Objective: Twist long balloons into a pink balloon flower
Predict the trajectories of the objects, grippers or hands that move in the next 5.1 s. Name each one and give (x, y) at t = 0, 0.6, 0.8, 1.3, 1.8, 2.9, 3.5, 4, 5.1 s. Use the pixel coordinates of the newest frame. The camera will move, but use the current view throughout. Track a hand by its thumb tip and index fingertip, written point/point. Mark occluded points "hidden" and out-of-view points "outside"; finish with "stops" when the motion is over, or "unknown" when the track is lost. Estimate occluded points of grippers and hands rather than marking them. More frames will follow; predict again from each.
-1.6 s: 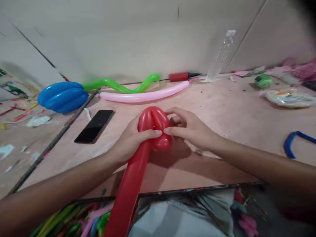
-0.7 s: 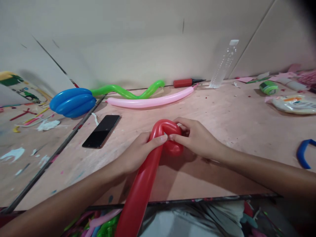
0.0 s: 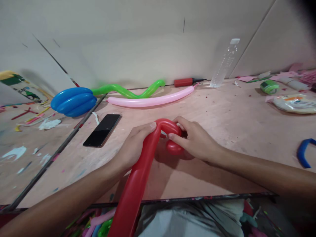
long red balloon: (142, 168) (135, 175) (133, 177) (142, 177) (146, 176) (139, 184) (150, 177) (146, 177) (138, 172)
left hand: (158, 123)/(164, 133) (162, 139)/(164, 135) (161, 140)/(163, 134) (159, 143)/(166, 135) (173, 136)/(174, 140) (173, 152)/(170, 157) (170, 133)/(174, 135) (163, 152)/(169, 142) (157, 142)/(154, 131)
right hand: (171, 135)/(172, 132) (169, 141)/(170, 134) (170, 143)/(168, 134) (165, 144)/(157, 124) (173, 128)/(167, 126) (173, 153)/(170, 142) (172, 140)/(166, 127) (178, 148)/(164, 129) (167, 142)/(171, 134)

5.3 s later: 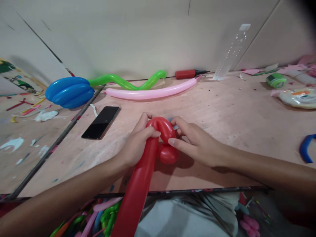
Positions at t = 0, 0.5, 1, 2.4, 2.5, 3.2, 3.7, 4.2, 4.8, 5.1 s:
long red balloon: (144, 168) (141, 172) (134, 172) (127, 167) (119, 170) (124, 161) (113, 165) (126, 160) (138, 130) (135, 130)
left hand: (159, 134)/(155, 125) (176, 144)/(175, 129) (174, 148)/(175, 128) (167, 141)/(168, 142) (163, 134)/(163, 134) (179, 142)/(179, 142) (171, 143)/(175, 140) (165, 149)/(174, 140) (150, 135)/(149, 134) (142, 137)/(136, 135)
right hand: (168, 141)/(170, 136) (170, 159)/(157, 129) (175, 130)/(169, 126) (179, 131)/(177, 132) (178, 132)/(180, 136) (182, 134)/(183, 132) (185, 147)/(160, 130) (189, 149)/(169, 140) (188, 146)/(167, 139) (188, 147)/(172, 137)

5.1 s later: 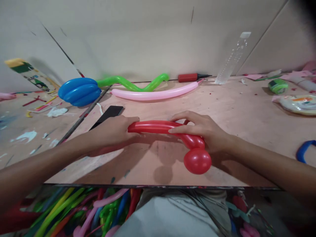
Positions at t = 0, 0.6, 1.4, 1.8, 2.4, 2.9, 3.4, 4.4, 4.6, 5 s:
long red balloon: (136, 127) (125, 169) (133, 170) (131, 160) (132, 166) (124, 159) (128, 117) (157, 133) (152, 130) (153, 130)
left hand: (143, 134)/(137, 133) (169, 144)/(169, 144) (179, 148)/(180, 135) (177, 140)/(175, 137) (178, 143)/(177, 138) (169, 141)/(176, 130) (178, 131)/(179, 121) (154, 140)/(149, 137) (153, 138)/(145, 130) (136, 136)/(135, 139)
right hand: (185, 145)/(170, 135) (179, 156)/(167, 135) (176, 136)/(164, 130) (177, 128)/(169, 125) (174, 131)/(171, 131) (177, 134)/(178, 138) (178, 133)/(177, 139) (169, 143)/(163, 135) (178, 138)/(172, 132) (182, 139)/(178, 132)

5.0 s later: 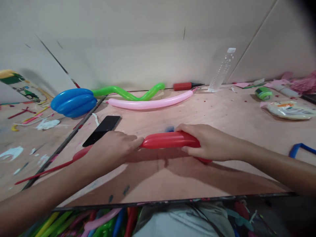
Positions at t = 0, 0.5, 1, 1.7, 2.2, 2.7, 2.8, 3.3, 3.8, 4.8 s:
long red balloon: (153, 141) (155, 138) (151, 135) (146, 143) (145, 162) (146, 146) (152, 146) (154, 149) (157, 150) (139, 175)
left hand: (135, 147)/(134, 151) (131, 147)/(128, 146) (116, 143)/(116, 141) (114, 158)/(113, 151) (165, 167)/(166, 156) (160, 156)/(160, 141) (161, 154)/(160, 140) (161, 156)/(156, 148) (157, 154)/(155, 150) unknown
right hand: (183, 149)/(178, 142) (186, 140)/(186, 136) (186, 139)/(189, 136) (184, 145)/(185, 142) (166, 168)/(167, 156) (170, 150)/(174, 143) (172, 149)/(176, 143) (171, 151)/(177, 145) (166, 155)/(169, 148) (179, 154)/(181, 149)

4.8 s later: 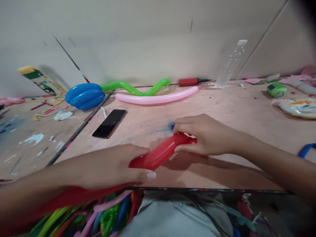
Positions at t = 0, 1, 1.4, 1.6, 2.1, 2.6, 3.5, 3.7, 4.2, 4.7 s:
long red balloon: (141, 163) (143, 162) (142, 168) (143, 172) (140, 174) (125, 159) (159, 122) (167, 126) (166, 126) (169, 128)
right hand: (179, 146)/(181, 142) (176, 143)/(165, 133) (175, 147)/(167, 135) (173, 148)/(167, 139) (179, 148)/(158, 144) (182, 145)/(158, 127) (175, 120)/(169, 128) (173, 124)/(166, 127) (177, 125)/(178, 133) (188, 124)/(194, 131)

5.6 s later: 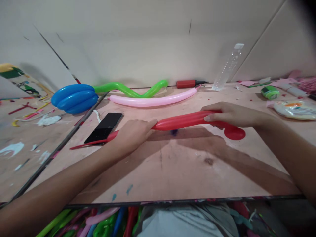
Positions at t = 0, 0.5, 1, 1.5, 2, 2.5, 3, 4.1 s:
long red balloon: (169, 123) (165, 115) (162, 109) (159, 128) (139, 182) (158, 147) (130, 138) (129, 138)
left hand: (155, 129)/(152, 129) (151, 122)/(142, 122) (150, 116)/(135, 115) (154, 134)/(153, 125) (169, 167)/(160, 159) (169, 156)/(163, 142) (169, 141)/(167, 134) (171, 144)/(168, 136)
right hand: (202, 118)/(206, 123) (206, 110)/(215, 117) (207, 107)/(217, 113) (189, 127)/(194, 132) (182, 150)/(187, 144) (179, 150)/(178, 145) (177, 141)/(180, 137) (176, 145)/(181, 141)

